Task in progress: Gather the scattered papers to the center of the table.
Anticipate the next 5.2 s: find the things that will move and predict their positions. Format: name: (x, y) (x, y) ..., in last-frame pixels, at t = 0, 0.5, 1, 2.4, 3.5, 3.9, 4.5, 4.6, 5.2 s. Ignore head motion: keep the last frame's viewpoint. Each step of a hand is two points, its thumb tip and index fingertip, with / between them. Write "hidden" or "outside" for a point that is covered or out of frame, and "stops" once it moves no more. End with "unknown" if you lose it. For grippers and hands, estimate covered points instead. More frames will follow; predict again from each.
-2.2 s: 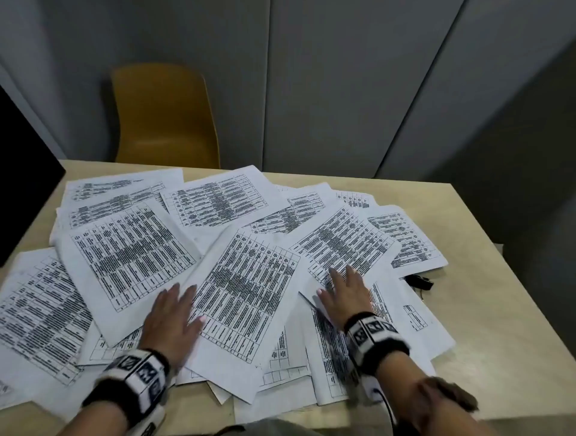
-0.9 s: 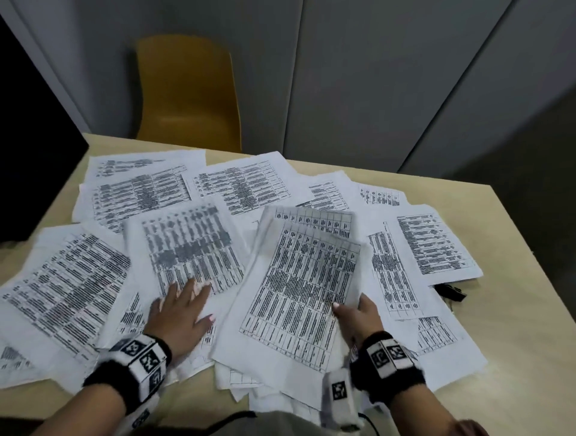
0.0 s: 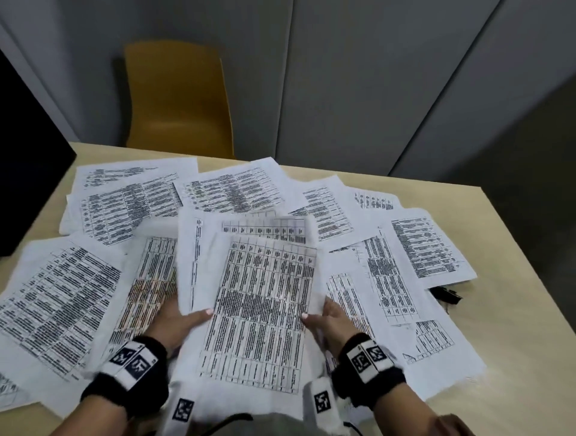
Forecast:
bunch of printed papers: (257, 315) (246, 319) (238, 328) (241, 320) (257, 337) (256, 334) (256, 320) (259, 318) (267, 311)
printed paper sheets: hidden hidden (341, 270) (360, 266) (258, 311) (256, 308) (251, 291) (258, 290) (272, 285)
left hand: (215, 312)/(207, 298) (207, 317)/(201, 309) (198, 322)/(192, 314) (202, 321)/(196, 313) (218, 320)/(189, 316) (213, 322)/(204, 331) (208, 321)/(202, 324) (209, 314)/(209, 328) (226, 300)/(216, 284)
right hand: (298, 318)/(301, 302) (345, 266)/(358, 267) (365, 236)/(368, 235) (399, 279)/(400, 278) (340, 259)/(344, 253) (335, 253)/(334, 256) (327, 322)/(327, 320) (326, 290)/(332, 290) (304, 304)/(328, 296)

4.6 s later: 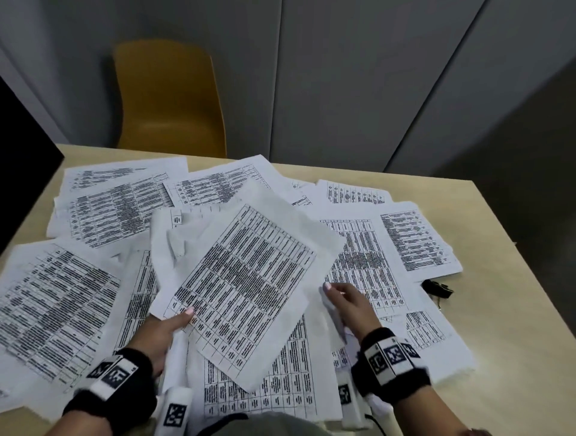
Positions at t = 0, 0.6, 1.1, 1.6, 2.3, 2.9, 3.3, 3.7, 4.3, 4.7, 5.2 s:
bunch of printed papers: (250, 316) (257, 309) (267, 308) (245, 320) (228, 304) (227, 308) (229, 311) (229, 311) (228, 309) (227, 313) (229, 315)
printed paper sheets: (248, 288) (262, 283) (280, 281) (245, 298) (224, 282) (225, 290) (226, 294) (227, 297) (223, 294) (224, 295) (226, 298)
printed paper sheets: (362, 265) (362, 265) (362, 265) (362, 265) (329, 286) (330, 293) (330, 290) (332, 290) (332, 288) (334, 296) (337, 297)
printed paper sheet: (415, 241) (415, 241) (415, 241) (415, 241) (369, 241) (364, 240) (362, 238) (363, 239) (366, 240) (362, 251) (366, 242)
left hand: (198, 313)/(198, 327) (214, 299)/(205, 283) (155, 309)/(124, 292) (192, 320)/(189, 305) (177, 319)/(174, 307) (180, 320)/(178, 311) (179, 324)/(175, 315) (180, 327)/(177, 317) (178, 325)/(175, 316) (176, 326)/(174, 312) (178, 327)/(175, 310)
right hand: (315, 286)/(323, 286) (295, 301)/(320, 293) (315, 310)/(328, 315) (285, 314)/(292, 309) (325, 310)/(348, 275) (362, 267)/(418, 266) (360, 267)/(419, 256) (360, 276)/(412, 255) (366, 278)/(373, 284) (337, 289)/(377, 283) (362, 295)/(376, 288)

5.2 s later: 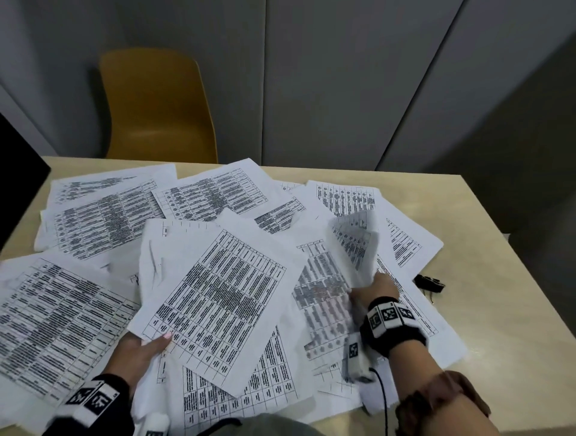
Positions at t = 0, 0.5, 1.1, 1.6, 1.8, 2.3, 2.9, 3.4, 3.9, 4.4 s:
bunch of printed papers: (221, 321) (222, 321) (222, 321) (222, 321) (222, 320) (222, 323) (227, 321) (224, 321) (192, 332) (227, 319)
printed paper sheets: (218, 304) (220, 304) (220, 303) (219, 304) (219, 304) (219, 305) (222, 309) (222, 308) (176, 319) hidden
printed paper sheets: (324, 297) (331, 303) (329, 302) (333, 301) (332, 300) (335, 296) (385, 241) (391, 149) (275, 268) (226, 320)
printed paper sheet: (354, 241) (359, 243) (360, 246) (363, 243) (365, 237) (368, 231) (427, 180) (478, 38) (315, 203) (268, 250)
left hand: (170, 335)/(166, 319) (172, 337)/(168, 325) (170, 336)/(168, 325) (169, 337)/(167, 321) (170, 336)/(168, 328) (171, 337)/(168, 323) (172, 337)/(168, 319) (173, 339)/(165, 314) (173, 327)/(164, 336) (179, 339)/(164, 316)
right hand: (353, 293)/(368, 286) (360, 294)/(394, 277) (362, 295)/(386, 284) (369, 289)/(373, 280) (366, 284)/(372, 276) (373, 280)/(375, 274) (447, 242)/(438, 242) (476, 158)/(469, 173) (328, 261)/(320, 256) (287, 285)/(290, 274)

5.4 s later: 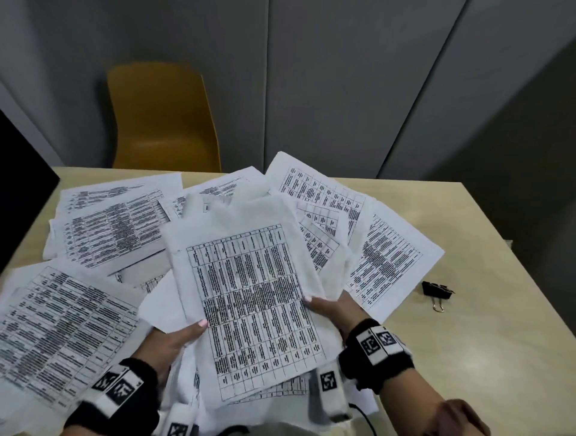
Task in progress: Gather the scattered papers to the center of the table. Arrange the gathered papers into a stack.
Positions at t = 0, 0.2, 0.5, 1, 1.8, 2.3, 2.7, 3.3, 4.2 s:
bunch of printed papers: (256, 310) (264, 315) (265, 324) (267, 333) (274, 314) (277, 311) (276, 311) (268, 318) (261, 324)
printed paper sheets: (256, 310) (264, 315) (265, 324) (267, 333) (277, 315) (278, 310) (277, 310) (270, 317) (264, 325)
printed paper sheet: (320, 236) (327, 246) (327, 253) (316, 258) (332, 245) (331, 245) (329, 248) (320, 248) (311, 256)
printed paper sheets: (61, 334) (61, 334) (61, 334) (61, 334) (120, 319) (139, 328) (134, 328) (133, 331) outside
printed paper sheets: (112, 230) (112, 230) (112, 230) (112, 230) (112, 230) (112, 230) (112, 230) (124, 218) (111, 229)
left hand: (213, 319)/(208, 307) (205, 311)/(204, 298) (210, 320)/(197, 297) (174, 321)/(176, 298) (95, 353)/(15, 346) (79, 352)/outside (99, 331)/(62, 355) (87, 345)/(79, 342) outside
right hand: (297, 295)/(308, 288) (307, 309)/(315, 295) (299, 316)/(317, 315) (310, 321)/(315, 311) (308, 311)/(326, 317) (307, 314)/(316, 326) (307, 313)/(319, 328) (298, 309)/(323, 318) (306, 311)/(317, 313)

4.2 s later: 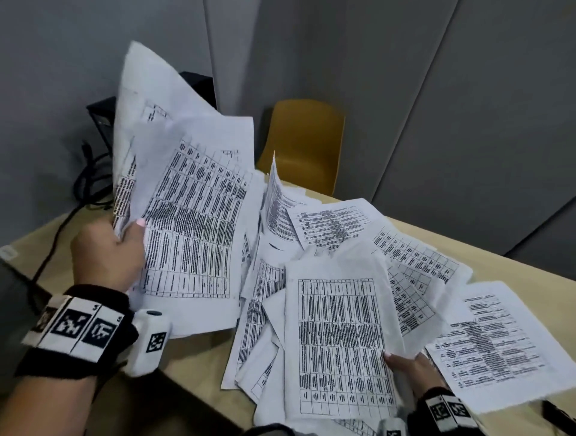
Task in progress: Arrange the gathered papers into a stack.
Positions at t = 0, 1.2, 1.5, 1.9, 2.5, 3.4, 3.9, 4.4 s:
bunch of printed papers: (340, 342) (327, 329) (337, 325) (339, 325) (337, 327) stops
printed paper sheet: (412, 301) (421, 309) hidden hidden hidden hidden hidden hidden
printed paper sheets: (191, 220) (328, 321) (336, 317) stops
printed paper sheets: (279, 211) (279, 211) (279, 211) (264, 202) (262, 219) (258, 230) (265, 225) (265, 227)
left hand: (142, 214)/(132, 231) (265, 285)/(247, 270) (234, 266)/(224, 246) (247, 259)/(236, 248) (245, 260)/(230, 247) (244, 257)/(219, 237) (242, 253)/(226, 242) (252, 254)/(230, 239)
right hand: (388, 353)/(401, 359) (382, 365)/(388, 359) (388, 363)/(400, 368) (387, 362)/(401, 371) (386, 363)/(403, 373) (388, 359)/(401, 366) (381, 359)/(394, 371) (376, 360)/(395, 370)

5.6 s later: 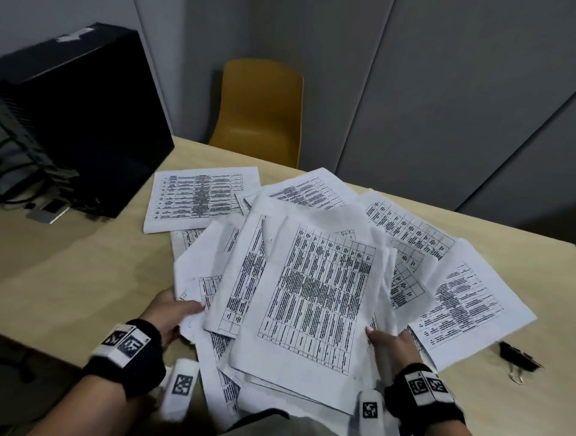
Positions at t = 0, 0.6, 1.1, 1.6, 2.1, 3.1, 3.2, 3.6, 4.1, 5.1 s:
bunch of printed papers: (315, 301) (311, 304) (316, 331) (298, 325) (312, 325) (317, 322) (317, 324) (315, 324) (315, 323) (306, 327)
printed paper sheets: (317, 299) (312, 302) (316, 340) hidden hidden hidden hidden hidden hidden hidden
printed paper sheets: (207, 270) (179, 227) (263, 207) (292, 306) (312, 325) (317, 322) (317, 324) (315, 324) (315, 323) (306, 327)
printed paper sheet: (200, 196) (200, 196) (200, 196) (200, 196) (200, 196) (215, 219) (213, 220) (215, 215) (206, 274) (221, 255)
printed paper sheet: (187, 241) (187, 241) (187, 241) (187, 241) (187, 241) (199, 320) (199, 328) (199, 328) (199, 328) (216, 373)
left hand: (198, 311)/(201, 300) (105, 225)/(111, 229) (196, 201)/(196, 192) (246, 280)/(241, 269) (273, 266)/(266, 260) (195, 262)/(178, 244) (187, 257)/(155, 247) (198, 228)/(189, 239) (175, 263)/(177, 256) (226, 281)/(236, 289)
right hand: (372, 330)/(381, 328) (365, 332)/(373, 333) (364, 337)/(372, 337) (360, 331)/(370, 333) (362, 342)/(368, 329) (370, 333)/(386, 327) (370, 335)/(386, 329) (364, 341)/(385, 335) (370, 336)/(383, 326) (357, 339)/(363, 331)

